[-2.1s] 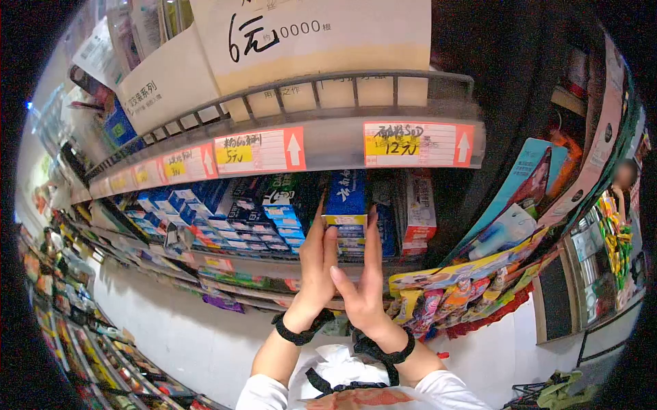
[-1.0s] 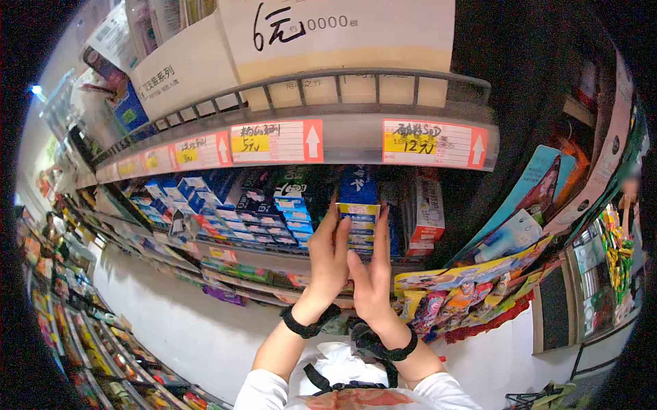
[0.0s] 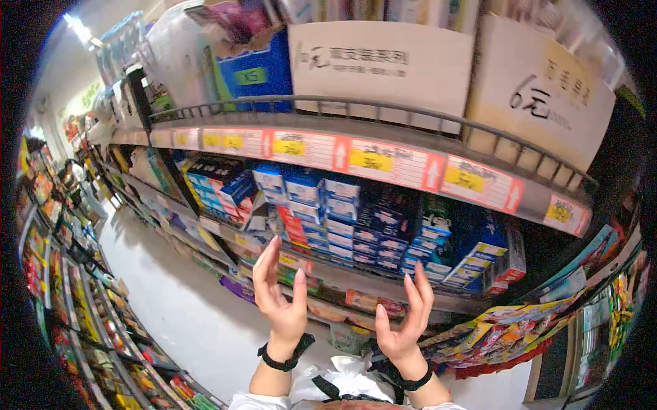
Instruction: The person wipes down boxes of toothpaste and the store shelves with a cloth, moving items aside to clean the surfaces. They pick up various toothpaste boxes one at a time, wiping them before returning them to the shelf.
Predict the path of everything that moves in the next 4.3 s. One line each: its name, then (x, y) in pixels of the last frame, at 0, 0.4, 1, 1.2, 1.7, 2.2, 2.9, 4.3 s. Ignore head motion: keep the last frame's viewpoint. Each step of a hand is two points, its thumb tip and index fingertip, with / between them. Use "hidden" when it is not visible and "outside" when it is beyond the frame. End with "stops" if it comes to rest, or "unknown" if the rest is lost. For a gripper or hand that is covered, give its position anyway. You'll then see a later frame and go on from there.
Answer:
blue and white toothpaste box: (239, 188) (239, 188) (239, 188) (240, 184) (202, 216) (367, 313) (455, 318) (477, 292)
yellow hanging display of colorful packets: (503, 328) (503, 328) (503, 328) (503, 328) (503, 328) (503, 328) (503, 328) (519, 336)
left hand: (299, 273)/(270, 247) (265, 248)/(236, 219) (229, 207)/(202, 195) (242, 202)/(219, 193) (198, 266)/(180, 259) (330, 366)/(301, 330) (429, 365)/(409, 344) (468, 339)/(471, 328)
right hand: (380, 308)/(408, 277) (330, 307)/(347, 283) (331, 321)/(351, 306) (319, 319)/(333, 305) (299, 313)/(312, 296) (302, 369)/(361, 343) (422, 357)/(467, 331) (491, 349)/(508, 345)

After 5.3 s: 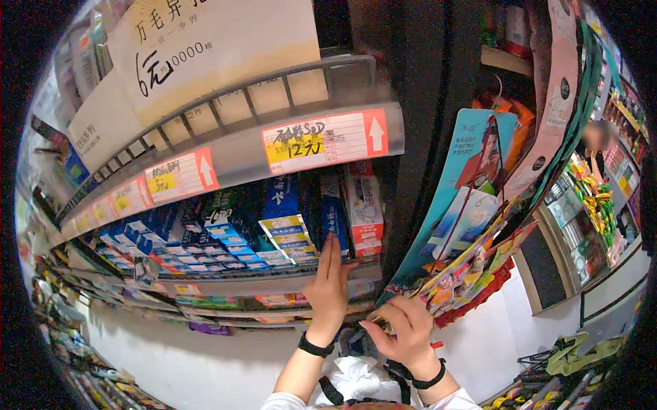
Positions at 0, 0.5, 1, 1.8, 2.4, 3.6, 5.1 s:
blue and white toothpaste box: (332, 218) (330, 223) (327, 223) hidden hidden (331, 246) hidden
blue and white toothpaste box: (110, 236) (110, 236) (110, 236) (110, 236) (109, 238) (110, 324) (329, 265)
left hand: (345, 266)/(336, 241) (343, 273)/(337, 242) (342, 275)/(333, 241) (151, 277)/(133, 272) (118, 241)/(98, 229) (120, 377)/(103, 373) (344, 315)/(338, 302)
right hand: (363, 323)/(378, 316) (361, 324)/(379, 312) (368, 321)/(382, 311) (367, 301)/(382, 296) (381, 297)/(388, 290) (366, 301)/(380, 295) (367, 322)/(378, 310)

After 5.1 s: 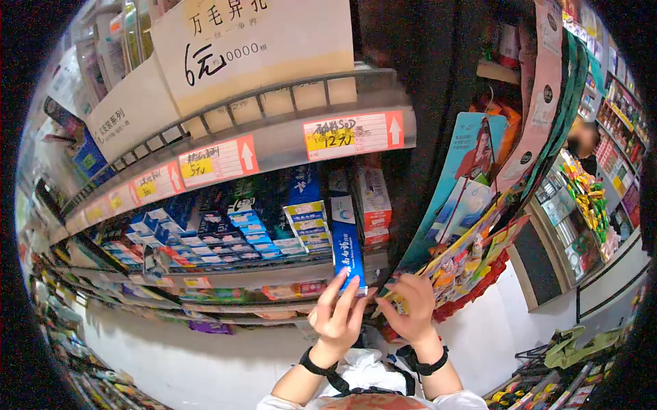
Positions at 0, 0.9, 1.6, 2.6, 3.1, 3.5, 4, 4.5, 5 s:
blue and white toothpaste box: (347, 246) (342, 204) (341, 205) (341, 217) (341, 217) (341, 217) (341, 217) hidden hidden
blue and white toothpaste box: hidden hidden hidden (131, 232) (132, 242) (129, 328) (322, 305) (343, 244) (344, 209)
yellow hanging display of colorful packets: (464, 261) (468, 257) (468, 256) (422, 285) (419, 283) (419, 282) (451, 272) (466, 271) (471, 264)
left hand: (359, 295)/(356, 280) (342, 264)/(345, 227) (354, 264)/(348, 227) (141, 246)/(126, 227) (132, 267)/(118, 248) (148, 363)/(138, 372) (295, 347)/(268, 354) (334, 292)/(350, 284) (349, 255)/(352, 226)
right hand: (379, 301)/(391, 288) (379, 297)/(388, 281) (378, 297)/(386, 283) (378, 288)/(389, 277) (378, 284)/(389, 273) (373, 284)/(383, 270) (381, 299)/(391, 284) stops

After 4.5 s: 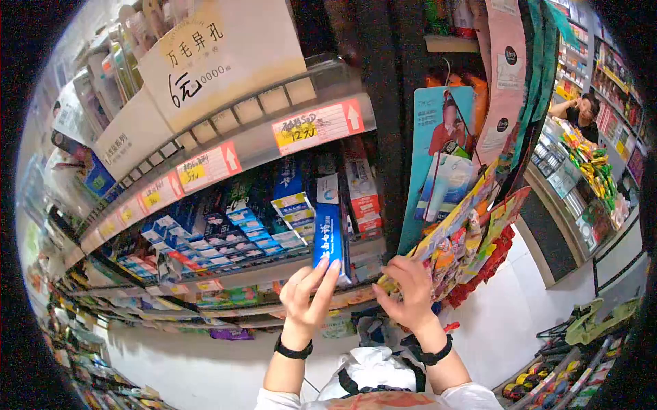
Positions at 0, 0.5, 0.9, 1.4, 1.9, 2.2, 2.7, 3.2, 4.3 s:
blue and white toothpaste box: (330, 230) (330, 197) (331, 184) (330, 187) stops
left hand: (326, 276)/(336, 265) (340, 241)/(337, 212) (348, 233)/(338, 200) (343, 235)/(339, 200) (321, 254)/(302, 238) (306, 236)/(276, 214) (295, 222)/(296, 212) (294, 223)/(295, 210) (309, 228)/(290, 206)
right hand: (376, 287)/(385, 269) (375, 284)/(382, 267) (374, 283)/(381, 265) (373, 281)/(378, 262) stops

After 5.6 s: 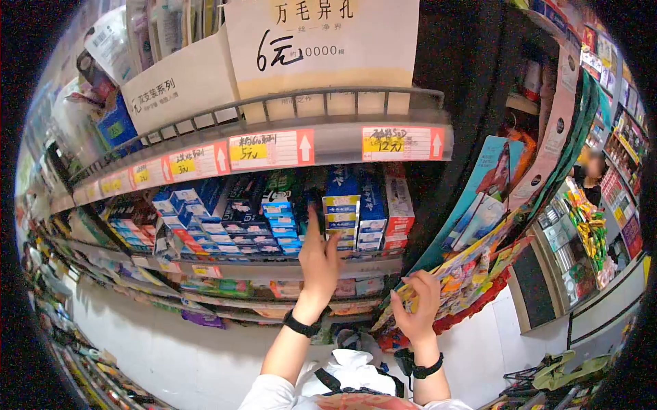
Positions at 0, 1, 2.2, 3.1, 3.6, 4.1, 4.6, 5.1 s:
blue and white toothpaste box: (166, 199) (166, 199) (166, 199) (160, 219) (179, 303) (366, 299) (386, 223) (382, 201)
yellow hanging display of colorful packets: (466, 274) (470, 275) (457, 281) (449, 284) (452, 281) (471, 275) (477, 272) (476, 268)
left hand: (329, 234)/(314, 207) (329, 223)/(318, 195) (229, 249)/(195, 246) (160, 245)/(141, 228) (164, 372)/(135, 342) (346, 373)/(300, 324) (390, 272)/(389, 247) (394, 248)/(395, 226)
right hand: (395, 293)/(407, 280) (392, 294)/(405, 281) (392, 294)/(406, 279) (392, 287)/(406, 274) (390, 286)/(404, 272) (394, 298)/(406, 282) (388, 306)/(409, 284) (390, 302)/(407, 281)

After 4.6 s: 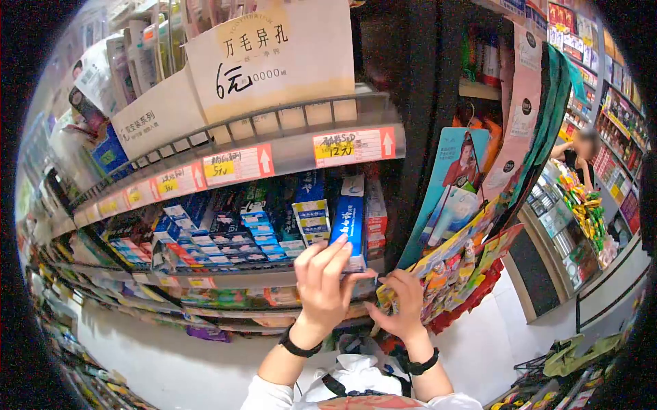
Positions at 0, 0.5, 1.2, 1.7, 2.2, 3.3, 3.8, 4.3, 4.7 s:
blue and white toothpaste box: (348, 222) (349, 203) (341, 196) (342, 197) (341, 198) hidden (340, 193) stops
yellow hanging display of colorful packets: (454, 264) (453, 261) (449, 259) (449, 260) (450, 260) (451, 260) (450, 260) (435, 270) (425, 278)
left hand: (358, 269)/(348, 245) (366, 247)/(362, 226) (354, 231)/(349, 206) (359, 233)/(348, 196) (361, 231)/(346, 195) unknown
right hand: (368, 304)/(385, 281) (369, 300)/(382, 278) (367, 294)/(379, 275) (368, 293)/(380, 275) (368, 293)/(379, 275) (368, 293)/(380, 276) (368, 292)/(379, 275) (369, 289)/(380, 273) (369, 286)/(380, 273)

